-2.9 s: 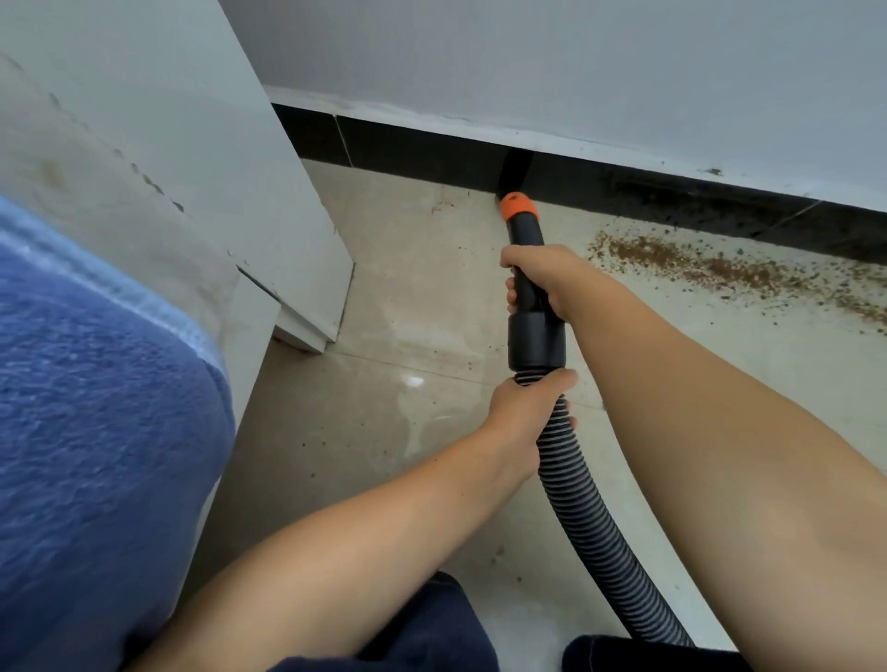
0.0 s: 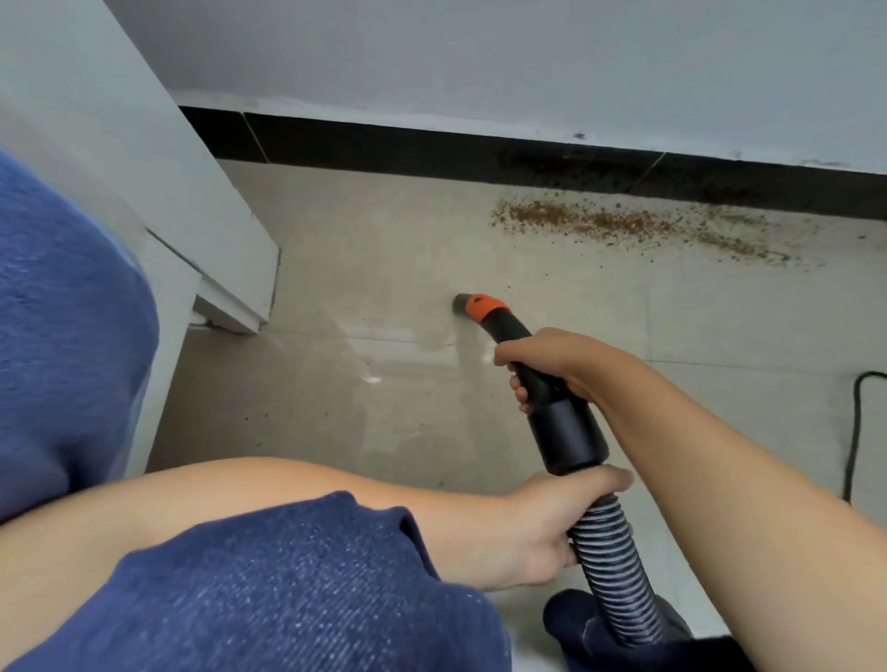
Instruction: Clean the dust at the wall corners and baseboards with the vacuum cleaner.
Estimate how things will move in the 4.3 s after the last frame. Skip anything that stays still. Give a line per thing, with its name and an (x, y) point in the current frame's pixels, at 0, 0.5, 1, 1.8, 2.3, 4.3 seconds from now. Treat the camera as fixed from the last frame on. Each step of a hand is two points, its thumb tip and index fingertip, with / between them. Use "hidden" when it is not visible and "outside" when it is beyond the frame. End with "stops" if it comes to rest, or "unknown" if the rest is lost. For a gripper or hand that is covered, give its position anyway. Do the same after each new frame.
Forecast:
ribbed vacuum hose with black and orange nozzle: (568, 436) (569, 412) (634, 396) (569, 364) (622, 339) (568, 325)
right hand: (493, 367)/(506, 366) (525, 332)/(534, 335) (593, 316)/(600, 317) (522, 292)/(531, 293) (592, 270)/(599, 277) (534, 255)/(540, 257)

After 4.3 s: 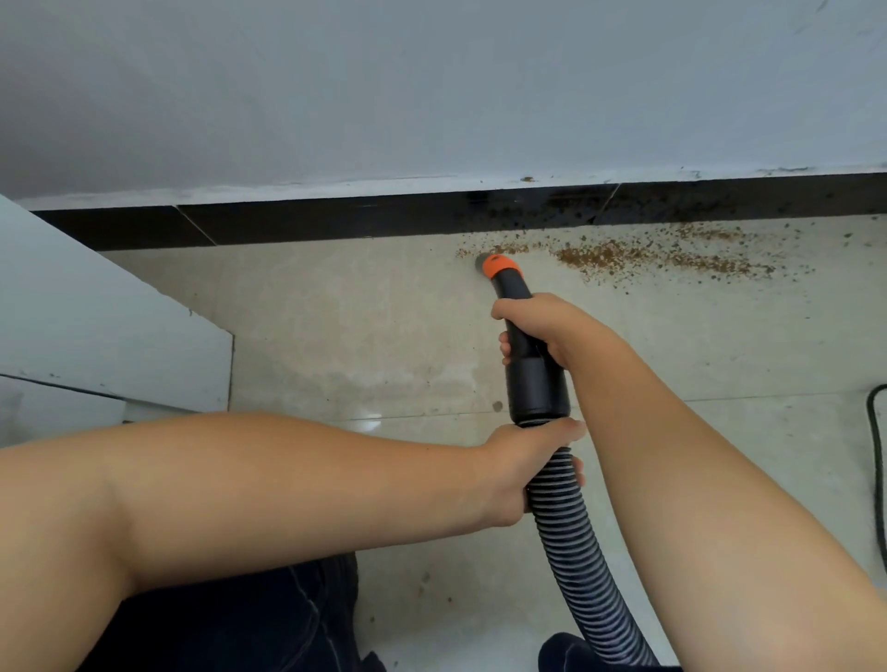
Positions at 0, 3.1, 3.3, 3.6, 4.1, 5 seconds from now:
ribbed vacuum hose with black and orange nozzle: (538, 394) (696, 424) (698, 413) (693, 423) (806, 449) (741, 440)
right hand: (492, 317)/(501, 316) (646, 342)/(655, 346) (646, 334)/(656, 338) (655, 346)/(661, 347) (746, 366)/(742, 366) (667, 361)/(670, 359)

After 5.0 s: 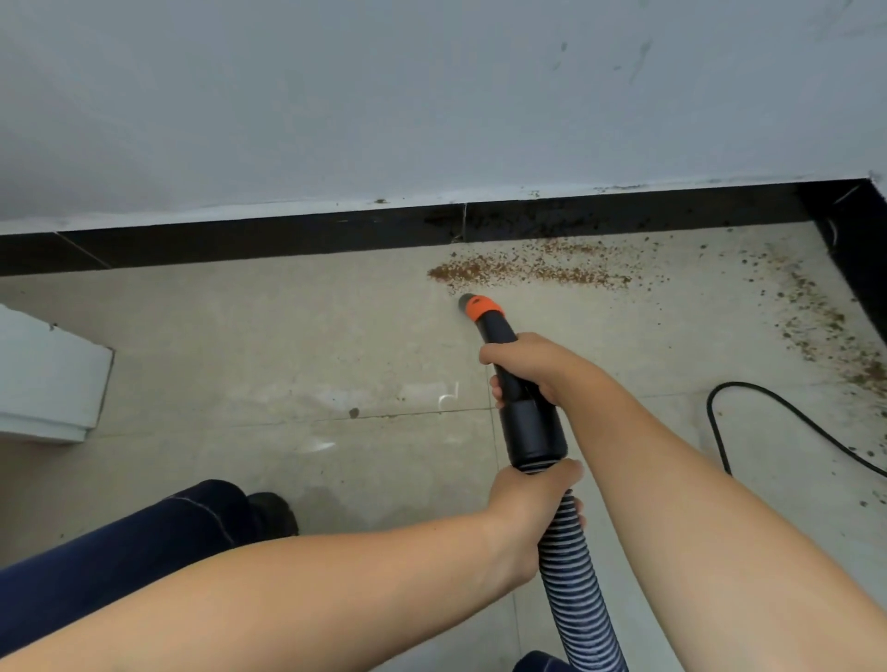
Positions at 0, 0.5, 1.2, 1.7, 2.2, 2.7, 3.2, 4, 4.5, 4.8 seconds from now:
ribbed vacuum hose with black and orange nozzle: (534, 435) (584, 421) (513, 422) (585, 407) (506, 414) (586, 399) (514, 396) (581, 431) (638, 461) (634, 465)
left hand: (582, 472)/(576, 476) (625, 465)/(611, 467) (562, 451)/(557, 457) (624, 450)/(610, 453) (554, 441)/(551, 448) (625, 442)/(609, 445) (557, 429)/(548, 434) (630, 474)/(615, 476) (692, 496)/(691, 517) unknown
right hand: (479, 363)/(488, 361) (547, 345)/(557, 349) (456, 354)/(463, 351) (558, 333)/(568, 335) (453, 345)/(462, 341) (560, 327)/(571, 328) (474, 327)/(483, 325) (526, 358)/(537, 358) (548, 394)/(561, 394) (543, 396)/(555, 394)

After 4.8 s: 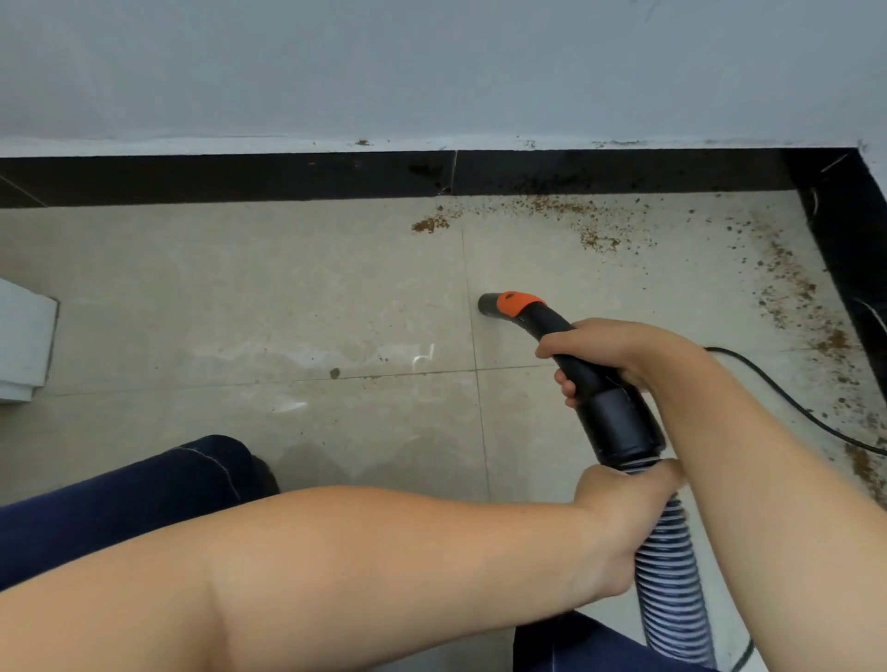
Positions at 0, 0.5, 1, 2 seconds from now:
ribbed vacuum hose with black and orange nozzle: (621, 427) (492, 369) (518, 353) (556, 323)
right hand: (535, 358)/(545, 357) (440, 300)/(448, 298) (480, 280)/(489, 281) (529, 254)/(538, 258)

